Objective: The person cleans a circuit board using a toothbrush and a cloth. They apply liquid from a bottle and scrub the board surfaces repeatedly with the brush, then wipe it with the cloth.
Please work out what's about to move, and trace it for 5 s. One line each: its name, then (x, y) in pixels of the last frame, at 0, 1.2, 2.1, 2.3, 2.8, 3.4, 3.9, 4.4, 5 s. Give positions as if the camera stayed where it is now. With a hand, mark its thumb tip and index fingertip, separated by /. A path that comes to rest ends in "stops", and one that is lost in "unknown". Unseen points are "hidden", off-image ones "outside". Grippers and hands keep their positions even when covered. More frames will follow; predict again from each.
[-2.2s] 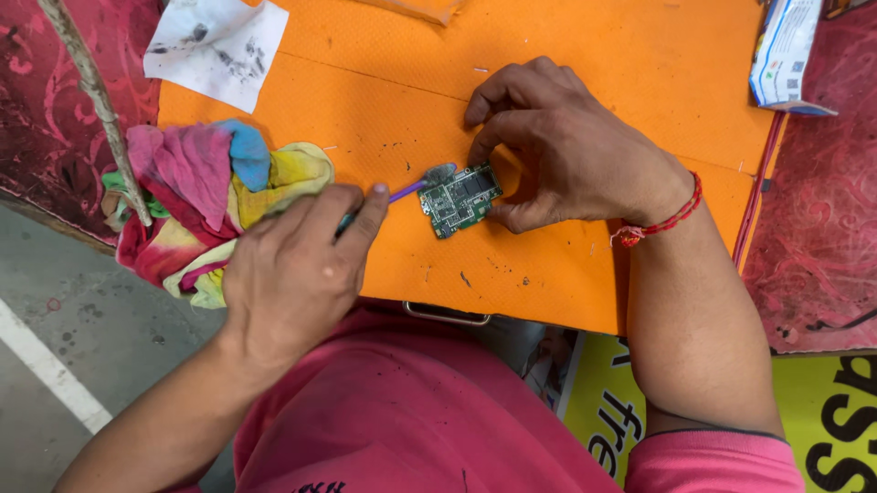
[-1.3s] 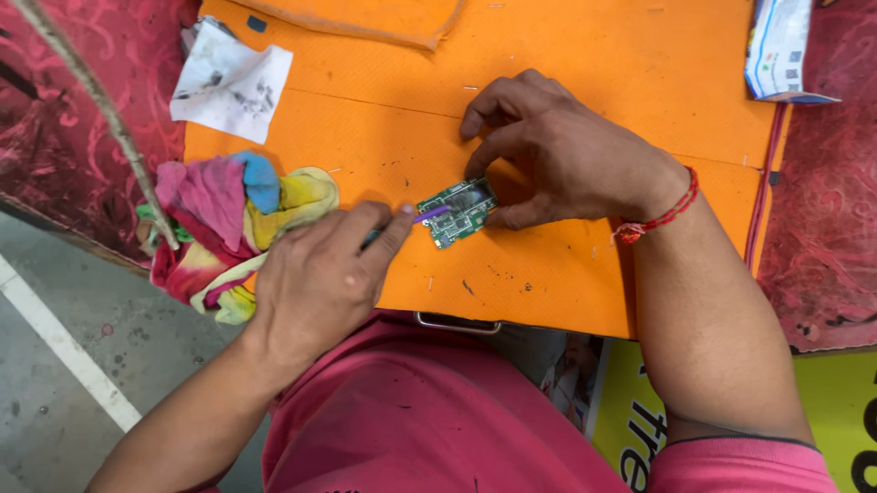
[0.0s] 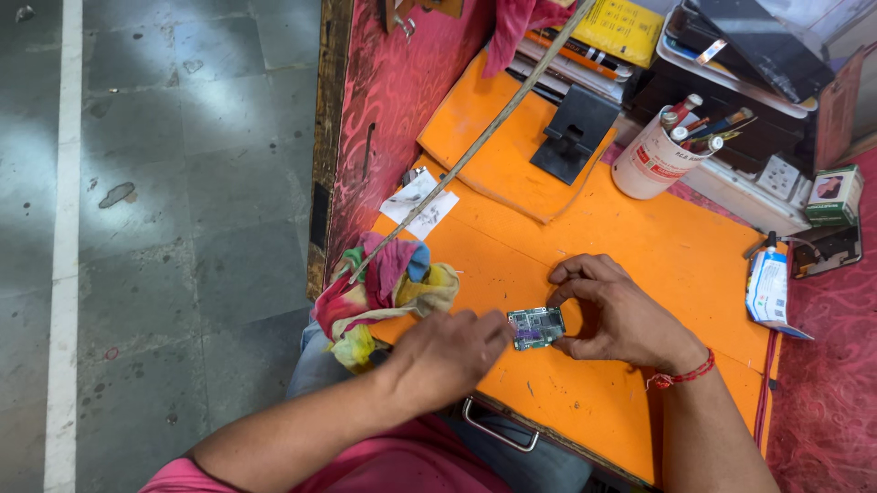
small green circuit board: (536, 327) (534, 328) (534, 333) (533, 333) (531, 340) (530, 345) stops
purple and teal toothbrush: (488, 338) (493, 344) (484, 320) (484, 328) (481, 323) (496, 340) (488, 343) (469, 348) (471, 357)
left hand: (484, 339)/(497, 324) (484, 343)/(500, 327) (480, 335)/(492, 318) (473, 348)/(490, 330) (471, 344)/(493, 328) (487, 344)/(506, 327) (471, 344)/(497, 323) (458, 362)/(482, 342) (457, 362)/(479, 340)
right hand: (563, 346)/(555, 307) (563, 346)/(553, 307) (562, 353)/(552, 313) (560, 354)/(551, 313) (560, 358)/(553, 323) (558, 365)/(551, 328) (557, 360)/(551, 322) (555, 364)/(549, 328) (553, 364)/(547, 329)

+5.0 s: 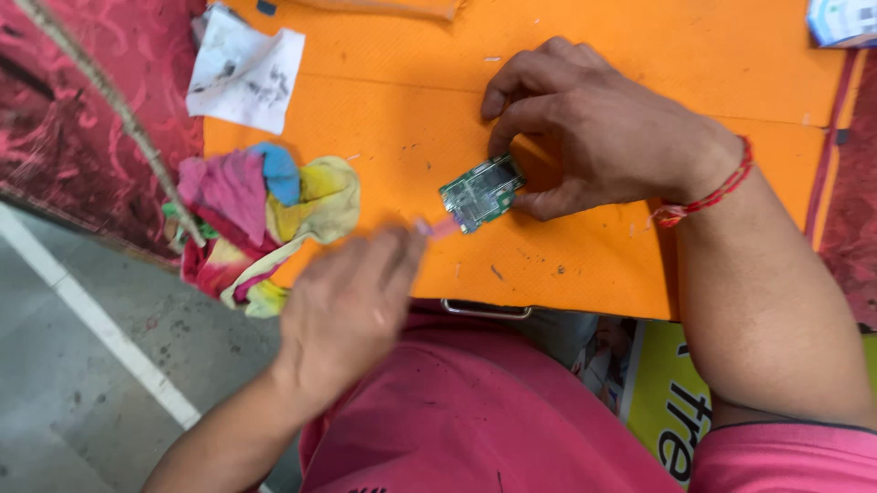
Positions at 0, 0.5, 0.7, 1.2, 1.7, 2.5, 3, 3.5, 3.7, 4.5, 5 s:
purple and teal toothbrush: (408, 240) (414, 246) (396, 229) (410, 230) (440, 221) (413, 195) (421, 200) (436, 219) (438, 230) (413, 202) (416, 220)
left hand: (392, 252)/(411, 215) (393, 250)/(413, 212) (386, 244)/(404, 210) (397, 238)/(417, 202) (430, 222)/(442, 197) (414, 211)/(432, 189) (413, 223)/(434, 186) (424, 235)/(446, 196) (427, 243)/(450, 200) (410, 230)/(431, 194) (406, 234)/(428, 194)

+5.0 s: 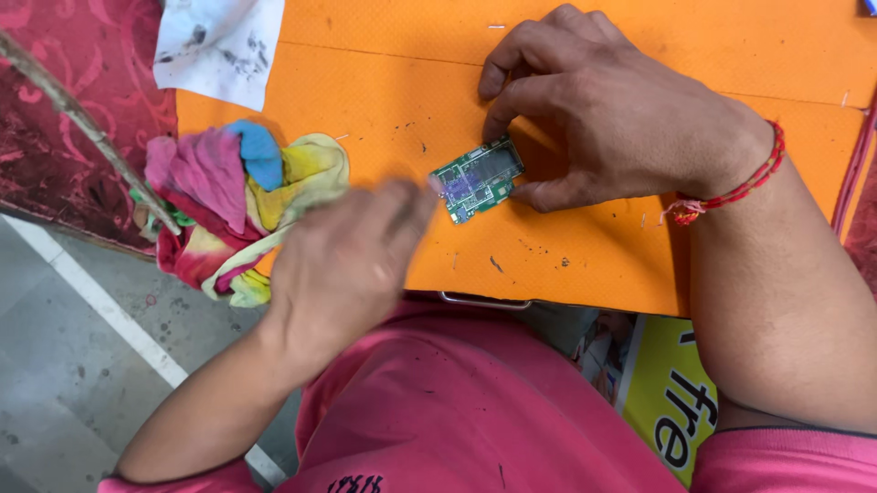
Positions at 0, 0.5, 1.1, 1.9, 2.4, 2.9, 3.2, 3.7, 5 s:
small green circuit board: (478, 179) (477, 182) (477, 183) (487, 180) (495, 180) (504, 191) (505, 191) (500, 195) (495, 193)
purple and teal toothbrush: (414, 203) (433, 223) (370, 202) (388, 250) (415, 203) (445, 188) (419, 216) (421, 213) (439, 216)
left hand: (403, 218)/(427, 175) (400, 229)/(438, 185) (374, 221)/(390, 190) (385, 264)/(408, 212) (396, 228)/(430, 190) (423, 203)/(461, 170) (403, 246)/(434, 208) (394, 235)/(431, 197) (423, 244)/(447, 199)
right hand: (529, 196)/(502, 140) (532, 197)/(503, 144) (524, 203)/(498, 150) (535, 200)/(513, 142) (541, 203)/(522, 147) (547, 204)/(529, 144) (544, 208)/(526, 154) (548, 215)/(522, 153) (549, 208)/(522, 155)

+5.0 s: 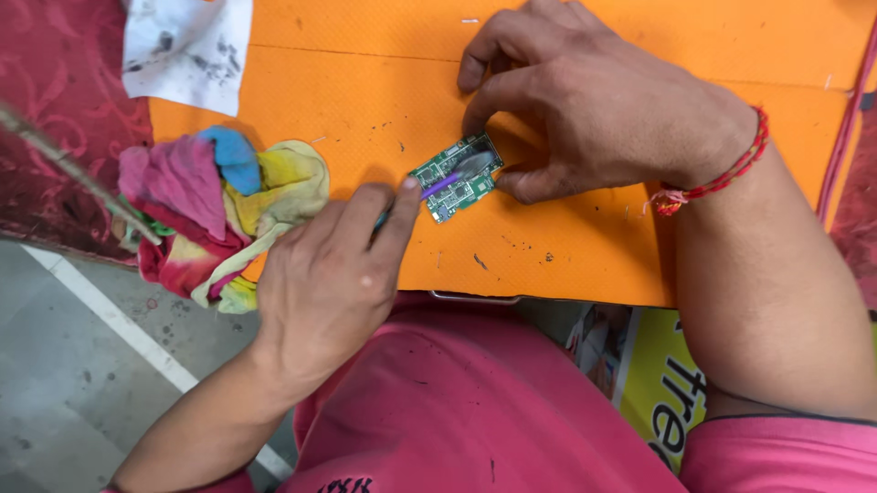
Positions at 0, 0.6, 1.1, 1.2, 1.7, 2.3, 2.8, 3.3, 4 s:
small green circuit board: (458, 177) (419, 149) (463, 150) (461, 144) (464, 152) (484, 160) (474, 157) (479, 168) (486, 3)
purple and teal toothbrush: (403, 203) (479, 256) (550, 190) (525, 210) (533, 180) (548, 214) (522, 241) (598, 140) outside
left hand: (389, 231)/(410, 185) (445, 284)/(467, 244) (457, 214)/(424, 143) (455, 203)/(422, 138) (465, 212)/(427, 168) (476, 214)/(438, 174) (458, 207)/(428, 170) (463, 207)/(438, 165) (445, 64)/outside
right hand: (513, 189)/(481, 136) (477, 306)/(469, 246) (572, 267)/(536, 195) (576, 252)/(537, 183) (570, 260)/(546, 190) (576, 268)/(546, 208) (572, 267)/(520, 213) (610, 167)/(571, 133) outside

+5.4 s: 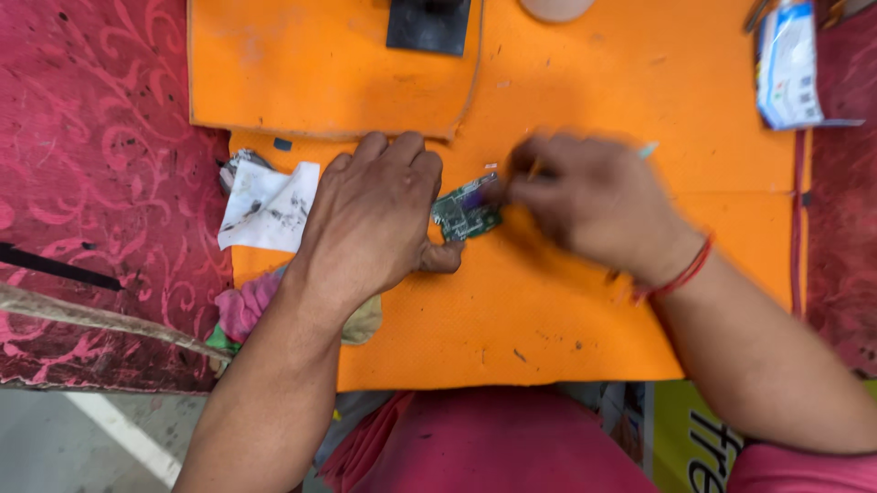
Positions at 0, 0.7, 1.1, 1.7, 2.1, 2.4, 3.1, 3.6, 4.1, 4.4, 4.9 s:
small green circuit board: (467, 208) (477, 214) (470, 231) (470, 232) (471, 239) (470, 243) (466, 251) (467, 254) (470, 244) (469, 238) (477, 247)
purple and teal toothbrush: (541, 182) (570, 171) (527, 221) (572, 196) (546, 218) (554, 214) (516, 251) (544, 226) (549, 220) (545, 229) (536, 282)
left hand: (446, 255)/(419, 187) (449, 263)/(433, 201) (449, 267)/(434, 191) (457, 282)/(432, 217) (449, 273)/(435, 218) (448, 278)/(436, 221) (454, 287)/(435, 227) (455, 296)/(434, 239) (456, 289)/(436, 229) (456, 278)/(438, 216) (459, 278)/(439, 216)
right hand: (532, 190)/(497, 183) (539, 186)/(537, 181) (522, 223)/(499, 213) (554, 232)/(547, 221) (544, 221)/(530, 214) (552, 232)/(539, 216) (537, 246)/(496, 242) (568, 227)/(531, 224) (567, 239)/(522, 234) (558, 245)/(508, 233) (563, 299)/(514, 259)

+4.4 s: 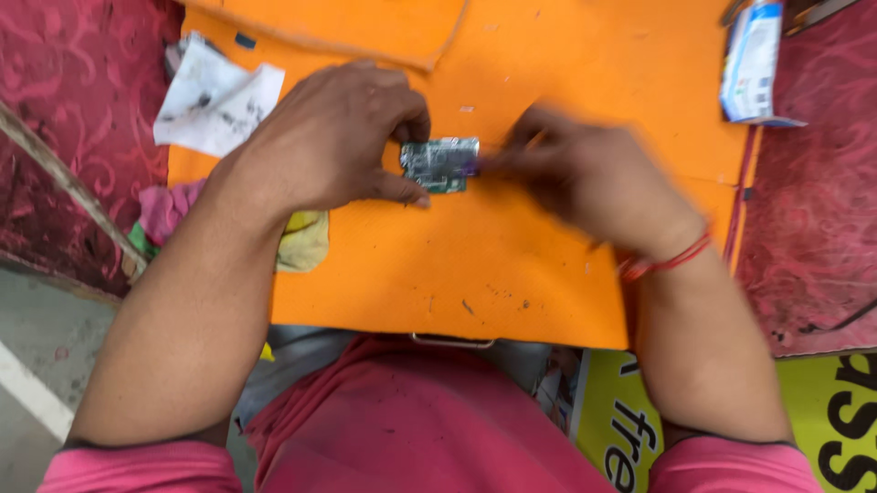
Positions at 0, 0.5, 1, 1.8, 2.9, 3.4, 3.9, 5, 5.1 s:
small green circuit board: (438, 164) (445, 173) (442, 164) (449, 165) (440, 178) (444, 172) (444, 175) (452, 225) (444, 239)
purple and teal toothbrush: (514, 164) (498, 212) (483, 196) (503, 200) (462, 239) (479, 217) (463, 230) (484, 281) (471, 262)
left hand: (419, 204)/(411, 135) (422, 203)/(412, 134) (433, 219)/(427, 124) (431, 219)/(424, 152) (420, 224)/(431, 149) (422, 215)/(437, 153) (422, 213)/(445, 146) (436, 267)/(441, 224) (433, 281)/(429, 236)
right hand: (523, 184)/(478, 162) (521, 233)/(480, 185) (484, 264)/(483, 189) (502, 258)/(495, 201) (478, 262)/(464, 205) (485, 241)/(469, 192) (502, 245)/(452, 200) (494, 307)/(464, 252) (481, 298)/(454, 241)

